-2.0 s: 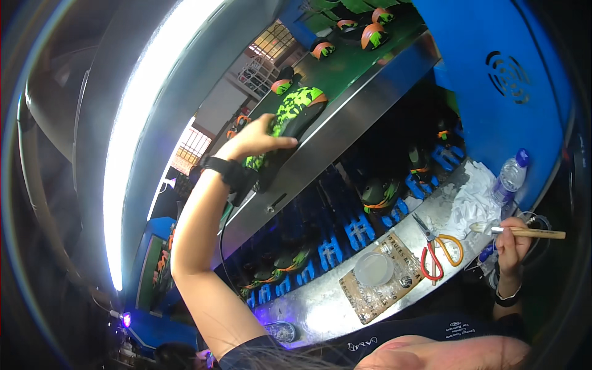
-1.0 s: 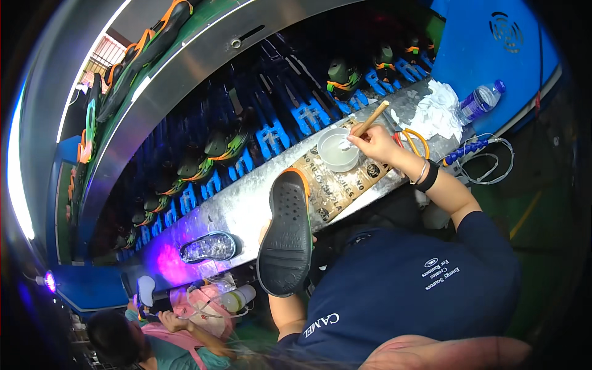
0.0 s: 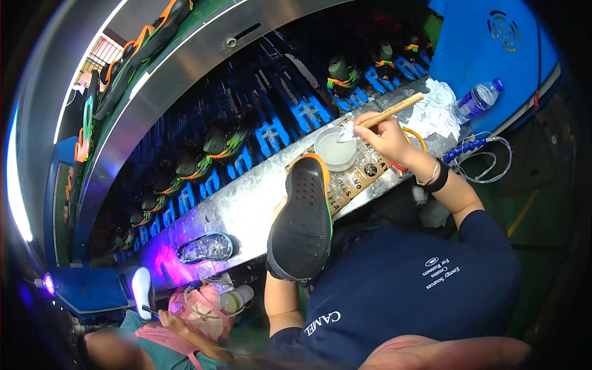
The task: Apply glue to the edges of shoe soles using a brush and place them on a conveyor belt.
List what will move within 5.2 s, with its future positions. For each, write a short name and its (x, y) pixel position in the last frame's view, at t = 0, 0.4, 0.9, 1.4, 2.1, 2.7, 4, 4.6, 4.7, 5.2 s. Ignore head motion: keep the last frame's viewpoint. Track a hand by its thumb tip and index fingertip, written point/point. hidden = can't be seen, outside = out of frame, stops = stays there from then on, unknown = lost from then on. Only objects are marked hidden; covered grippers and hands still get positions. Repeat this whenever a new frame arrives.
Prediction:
wooden-handled glue brush: (383, 115) (368, 135) (370, 134) (383, 129) (382, 144) (391, 167) (498, 139) (483, 134) (482, 134) (474, 141)
black sole with orange and green trim: (302, 218) (311, 226) (315, 224) (323, 220) (326, 214) (318, 205) outside stops
black sole with orange and green trim: (143, 54) (143, 54) (143, 54) (143, 54) (143, 54) (143, 54) (143, 54) (154, 38) (149, 37) (130, 79)
left hand: (280, 201)/(307, 196) (292, 200)/(319, 198) (297, 195)/(319, 191) (305, 195)/(318, 183) (311, 188)/(316, 172) (305, 184)/(298, 160) outside (164, 25)/(140, 43) (143, 20)/(115, 39) (119, 54)/(135, 34)
right hand: (357, 132)/(356, 129) (343, 153)/(340, 149) (347, 154)/(347, 152) (353, 150)/(353, 148) (350, 163)/(349, 161) (359, 194)/(357, 191) (473, 135)/(468, 135) (464, 134)/(458, 134) (464, 134)/(458, 135) (453, 142)/(448, 142)

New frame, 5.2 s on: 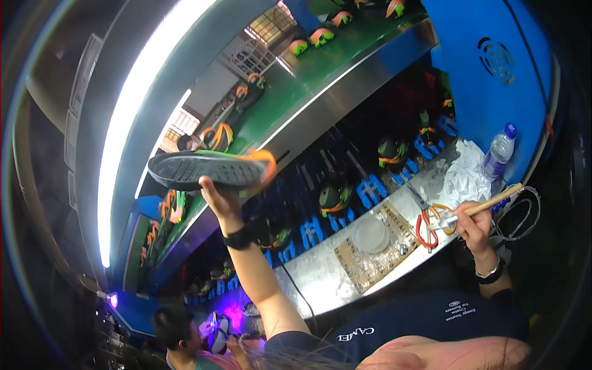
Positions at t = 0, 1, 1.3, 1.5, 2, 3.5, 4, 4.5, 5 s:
wooden-handled glue brush: (481, 206) (389, 209) (389, 228) (385, 230) (391, 232) (390, 223) (388, 198) (472, 202) (532, 207)
black sole with orange and green trim: (211, 171) (315, 261) (314, 237) (316, 232) (307, 227) (330, 235) (338, 238) (345, 212) (357, 21)
left hand: (204, 179)/(210, 157) (291, 276)/(309, 258) (306, 266)/(304, 242) (310, 264)/(308, 241) (321, 264)/(307, 247) (325, 250)/(328, 233) (334, 253)/(337, 236) (328, 199)/(343, 189) (259, 80)/(251, 89)
right hand: (459, 213)/(456, 214) (375, 225)/(379, 224) (365, 255)/(365, 251) (362, 257)/(362, 253) (366, 256)/(364, 253) (362, 240)/(360, 238) (360, 212)/(357, 209) (442, 209)/(440, 204) (507, 200)/(505, 195)

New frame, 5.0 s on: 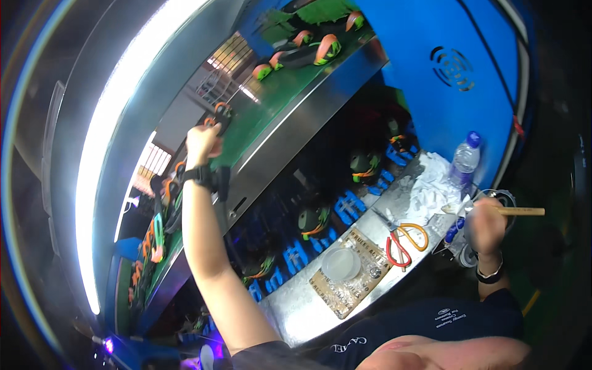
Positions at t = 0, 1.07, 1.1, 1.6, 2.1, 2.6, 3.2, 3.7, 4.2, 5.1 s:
wooden-handled glue brush: (509, 212) (479, 212) (478, 213) (455, 223) (357, 241) (353, 239) (349, 270) (350, 266) (353, 272) (360, 277)
black sole with orange and green trim: hidden (190, 201) (190, 202) (220, 295) (324, 329) (292, 308) (275, 273) (265, 272) (257, 281) (266, 279)
left hand: (220, 123)/(213, 133) (174, 219)/(183, 236) (174, 220)/(182, 234) (209, 283)/(201, 274) (321, 340)/(330, 324) (282, 320)/(291, 306) (284, 305)/(269, 280) (286, 308)/(263, 284) (288, 313)/(273, 300) (291, 305)/(274, 295)
right hand: (481, 211)/(478, 205) (457, 215)/(453, 213) (456, 217)/(452, 215) (429, 231)/(427, 226) (345, 257)/(347, 254) (344, 254)/(347, 251) (333, 295)/(329, 291) (331, 288)/(328, 286) (334, 295)/(332, 292) (336, 295)/(334, 294)

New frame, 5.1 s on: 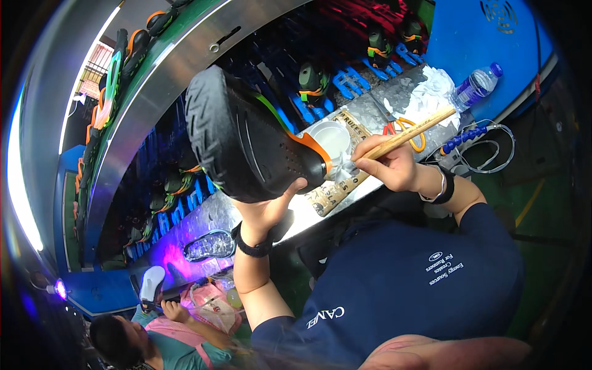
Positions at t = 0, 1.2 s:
wooden-handled glue brush: (398, 141) (387, 121)
black sole with orange and green trim: (254, 137) (296, 131)
left hand: (293, 174)/(272, 156) (303, 162)/(288, 125)
right hand: (359, 164)/(357, 161) (349, 146)/(347, 142)

